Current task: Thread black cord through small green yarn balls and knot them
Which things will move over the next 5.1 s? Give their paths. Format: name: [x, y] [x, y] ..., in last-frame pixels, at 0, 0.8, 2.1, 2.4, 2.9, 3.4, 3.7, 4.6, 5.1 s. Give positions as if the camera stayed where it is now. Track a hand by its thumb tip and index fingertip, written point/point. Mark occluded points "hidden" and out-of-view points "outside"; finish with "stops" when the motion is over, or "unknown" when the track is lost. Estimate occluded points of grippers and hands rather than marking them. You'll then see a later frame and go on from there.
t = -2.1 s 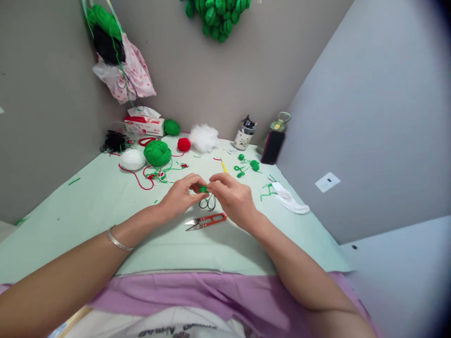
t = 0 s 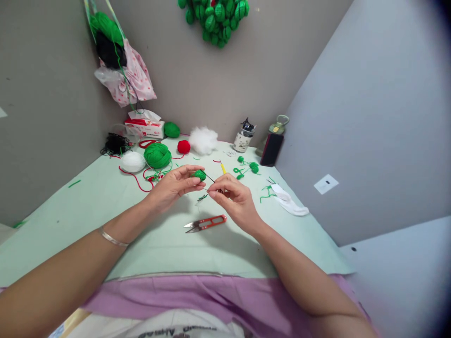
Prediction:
small green crocheted ball: [200, 176] [200, 177] [201, 180] [202, 180] [204, 183] [204, 186] [202, 182] [207, 191] [208, 199]
black cord: [211, 180] [210, 185] [210, 195] [210, 196] [207, 200] [207, 199] [208, 199] [209, 200] [223, 192]
silver sewing needle: [208, 192] [207, 191] [208, 187] [207, 188] [207, 190] [208, 194] [208, 190] [215, 184] [234, 177]
left hand: [201, 179]/[203, 169] [201, 180]/[199, 173] [201, 179]/[197, 180] [203, 182]/[198, 181] [207, 185]/[201, 185] [209, 190]/[203, 187] [207, 189]/[203, 183] [210, 194]/[208, 189] [213, 202]/[212, 202]
right hand: [212, 193]/[209, 194] [209, 191]/[209, 194] [211, 191]/[205, 189] [209, 191]/[206, 191] [207, 190]/[211, 193] [209, 189]/[212, 186] [208, 193]/[210, 189] [217, 181]/[216, 184] [236, 167]/[237, 171]

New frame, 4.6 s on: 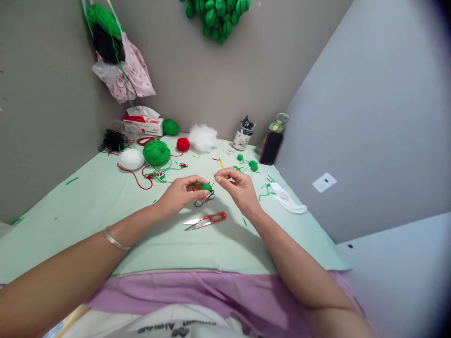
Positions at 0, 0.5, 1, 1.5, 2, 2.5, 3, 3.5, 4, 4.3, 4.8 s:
small green crocheted ball: [206, 189] [208, 197] [206, 203] [210, 195] [203, 187] [204, 183] [203, 186] [201, 180] [198, 179] [198, 180] [201, 183]
black cord: [209, 197] [223, 189] [230, 184] [235, 178] [235, 175] [206, 196] [206, 201] [208, 199] [203, 199] [203, 202] [205, 202]
silver sewing needle: [214, 182] [234, 174] [256, 159] [259, 156] [287, 139] [211, 186] [212, 187] [214, 188] [205, 186] stops
left hand: [210, 192]/[208, 186] [213, 199]/[211, 200] [211, 199]/[211, 208] [211, 200]/[216, 193] [207, 192]/[206, 184] [207, 187]/[205, 179] [209, 190]/[204, 184] [204, 184]/[203, 175] [203, 182]/[201, 176] [203, 182]/[200, 176] [206, 186]/[199, 181]
right hand: [216, 179]/[216, 182] [235, 165]/[237, 169] [260, 159]/[259, 151] [263, 154]/[263, 152] [281, 146]/[283, 147] [211, 187]/[210, 189] [210, 192]/[210, 194] [216, 177]/[217, 179] [207, 185]/[204, 185] [205, 189]/[205, 194] [208, 187]/[207, 190]

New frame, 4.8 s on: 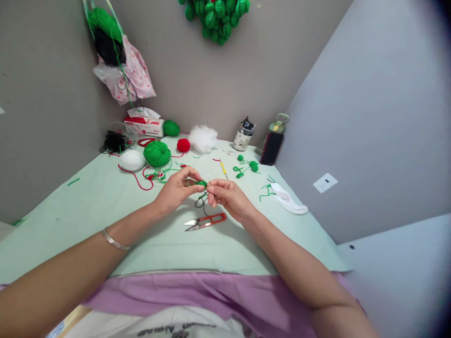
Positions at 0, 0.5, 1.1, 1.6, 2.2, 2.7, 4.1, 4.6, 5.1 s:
black cord: [205, 203] [218, 195] [213, 186] [213, 195] [210, 197] [208, 197] [217, 195] stops
silver sewing needle: [207, 188] [218, 183] [210, 183] [209, 186] [208, 186] hidden [216, 182] [215, 185] [213, 187]
left hand: [206, 187]/[200, 181] [202, 180]/[203, 177] [201, 178]/[203, 175] [204, 184]/[204, 177] [202, 183]/[202, 177] [206, 188]/[205, 180] [208, 191]/[209, 183] stops
right hand: [208, 188]/[207, 191] [220, 180]/[219, 185] [216, 188]/[209, 188] [214, 189]/[209, 191] [210, 188]/[207, 187] [208, 188]/[213, 188] [225, 182]/[221, 183] [224, 185]/[218, 189] [221, 186]/[214, 191]

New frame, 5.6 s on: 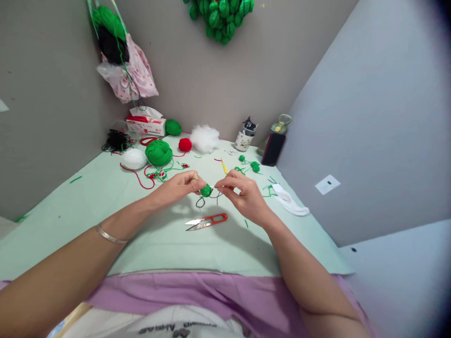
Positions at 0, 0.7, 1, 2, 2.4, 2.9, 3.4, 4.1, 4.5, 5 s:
small green crocheted ball: [206, 191] [206, 186] [207, 188] [212, 198] [216, 187] [215, 188] [216, 190] [213, 192] [212, 191] [209, 187]
black cord: [215, 196] [214, 197] [213, 200] [210, 206] [214, 200] [212, 198] [211, 198] [212, 195] [213, 193] [207, 197]
left hand: [206, 183]/[196, 189] [207, 189]/[188, 185] [210, 194]/[189, 187] [199, 174]/[201, 173] [210, 189]/[211, 190] [210, 189]/[211, 185] [215, 195]/[210, 191] [211, 200]/[210, 191] [210, 199]/[210, 189] [210, 189]/[208, 185]
right hand: [222, 187]/[215, 190] [219, 187]/[213, 186] [217, 188]/[214, 190] [218, 191]/[216, 192] [219, 185]/[217, 187] [217, 184]/[216, 186] [217, 184]/[214, 185] [218, 184]/[210, 183] stops

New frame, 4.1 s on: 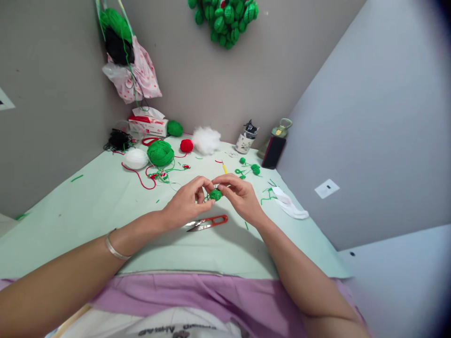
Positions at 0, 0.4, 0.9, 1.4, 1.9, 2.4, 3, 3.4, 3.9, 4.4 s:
small green crocheted ball: [216, 194] [214, 193] [212, 189] [210, 191] [195, 176] [206, 179] [207, 180] [208, 183] [210, 184] [209, 190]
black cord: [214, 197] [215, 195] [209, 199] [216, 206] [226, 215] [215, 203] [212, 205] [212, 206] [210, 206] [207, 207]
left hand: [213, 202]/[212, 193] [212, 201]/[212, 191] [213, 191]/[210, 187] [211, 193]/[208, 192] [199, 179]/[194, 173] [208, 182]/[210, 174] [209, 183]/[207, 176] [210, 186]/[205, 179] [212, 188]/[206, 182] [213, 196]/[209, 188]
right hand: [220, 186]/[213, 185] [221, 186]/[213, 184] [219, 191]/[211, 184] [222, 197]/[211, 198] [241, 219]/[238, 223] [219, 189]/[218, 192] [215, 193]/[213, 196] [214, 191]/[213, 195] [214, 190]/[216, 196] [216, 189]/[216, 193]

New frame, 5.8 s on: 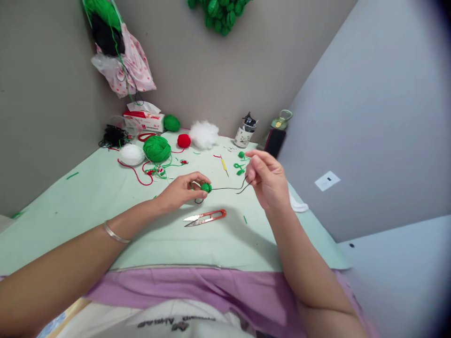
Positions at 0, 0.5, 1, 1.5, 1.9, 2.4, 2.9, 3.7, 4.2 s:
small green crocheted ball: [206, 188] [205, 179] stops
black cord: [232, 189] [217, 192] [214, 195] [214, 196] [213, 195] [212, 195] [211, 195] [210, 199] [207, 200]
silver sewing needle: [250, 166] [215, 179] [214, 182] [214, 183] [214, 182] [211, 183] [211, 183] [210, 183] [208, 186]
left hand: [209, 196]/[210, 185] [206, 179]/[208, 173] [205, 179]/[206, 173] [207, 180]/[206, 176] [205, 175]/[205, 173] [203, 173]/[203, 173] [204, 175]/[200, 175] stops
right hand: [254, 156]/[246, 156] [220, 181]/[216, 185] [220, 185]/[217, 189] [220, 186]/[216, 189] [220, 185]/[216, 189] [217, 187]/[212, 190] [216, 187]/[213, 190] [212, 186]/[207, 186] [208, 188]/[208, 189]

